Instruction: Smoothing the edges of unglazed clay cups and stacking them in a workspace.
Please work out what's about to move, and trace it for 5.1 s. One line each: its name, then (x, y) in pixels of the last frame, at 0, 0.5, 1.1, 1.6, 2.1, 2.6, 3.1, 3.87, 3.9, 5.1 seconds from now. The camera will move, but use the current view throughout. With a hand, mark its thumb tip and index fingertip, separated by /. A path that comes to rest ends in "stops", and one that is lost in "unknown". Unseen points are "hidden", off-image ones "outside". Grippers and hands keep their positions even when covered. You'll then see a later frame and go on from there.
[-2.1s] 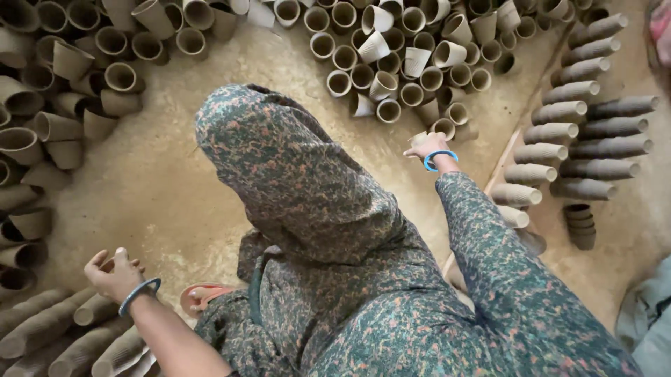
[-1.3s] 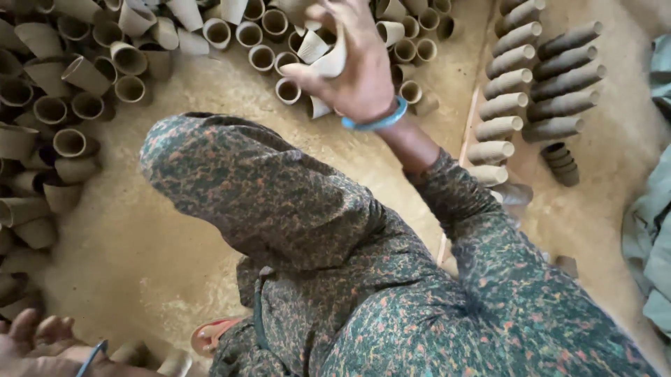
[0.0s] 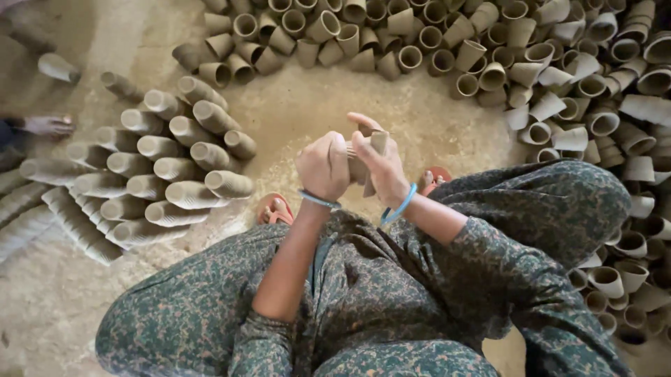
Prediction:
unglazed clay cup: (356, 160) (354, 157) (348, 154) (352, 165) (346, 171) (355, 154) (363, 161) (293, 124) (312, 130) (374, 157)
piece of sandpaper: (376, 155) (370, 159) (362, 158) (362, 178) (354, 183) (371, 149) (378, 133) (387, 129) (387, 136) (377, 124)
left hand: (341, 142)/(339, 152) (342, 143)/(340, 149) (334, 142)/(329, 140) (344, 154)/(343, 151) (338, 146)/(341, 156) (341, 140)/(343, 145) (351, 141)/(356, 142) (261, 119)/(286, 112) (286, 123)/(307, 120) (355, 140)/(361, 139)
right hand: (349, 147)/(352, 115) (337, 177)/(347, 122) (332, 172)/(337, 124) (333, 189)/(337, 137) (331, 187)/(333, 130) (341, 150)/(340, 133) (357, 129)/(359, 105) (356, 140)/(378, 89) (348, 151)/(373, 93) (367, 114)/(357, 107)

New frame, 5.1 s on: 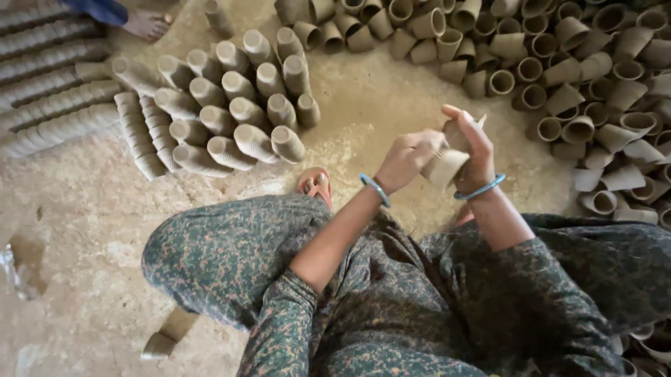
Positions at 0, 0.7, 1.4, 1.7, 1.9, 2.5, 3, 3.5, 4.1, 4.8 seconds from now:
unglazed clay cup: (443, 165) (303, 92) (309, 83) (317, 90) (323, 89) (290, 95) stops
unglazed clay cup: hidden hidden hidden hidden (503, 307) (467, 241) (409, 135) (421, 157) (412, 153) (414, 153)
piece of sandpaper: (461, 134) (457, 155) outside hidden hidden hidden hidden (427, 171) (415, 168) (416, 167)
left hand: (433, 142)/(438, 143) (313, 93)/(316, 91) (320, 93)/(312, 76) (325, 97)/(322, 80) (329, 91)/(329, 78) (430, 99)/(447, 100) (398, 114)/(405, 130) (417, 143)/(420, 139) (411, 141)/(412, 140) (409, 141)/(409, 137)
right hand: (458, 120)/(447, 110) (431, 154)/(451, 119) outside (514, 320)/(533, 334) (487, 305)/(497, 303) (539, 206)/(551, 191) (392, 199)/(409, 144) (394, 161)/(415, 121) (387, 167)/(402, 121) (386, 158)/(402, 120)

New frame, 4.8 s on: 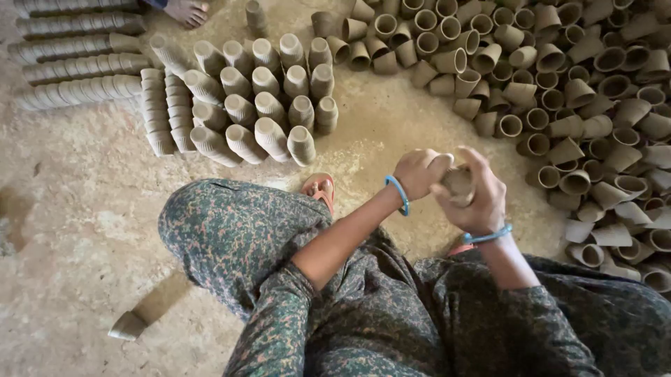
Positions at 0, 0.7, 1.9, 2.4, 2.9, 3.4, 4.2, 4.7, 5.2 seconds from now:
unglazed clay cup: (457, 182) (457, 189) (452, 175) (450, 157) (448, 184) (454, 134) (435, 123) (433, 127) (439, 122)
piece of sandpaper: (465, 196) (477, 194) (477, 171) (489, 167) (478, 155) (483, 159) (468, 132) (466, 129) (456, 170)
left hand: (449, 170)/(448, 166) (455, 167)/(453, 171) (441, 147)/(438, 152) (438, 124)/(447, 146) (452, 156)/(448, 166) (457, 142)/(454, 110) (449, 145)/(434, 109) (441, 152)/(434, 118) (434, 127)/(439, 110)
right hand: (435, 183)/(459, 150) (449, 179)/(458, 153) (456, 155)/(455, 145) (506, 136)/(487, 130) (455, 148)/(464, 127) (487, 138)/(480, 125) (451, 173)/(476, 129) (450, 173)/(471, 130) (463, 175)/(455, 147)

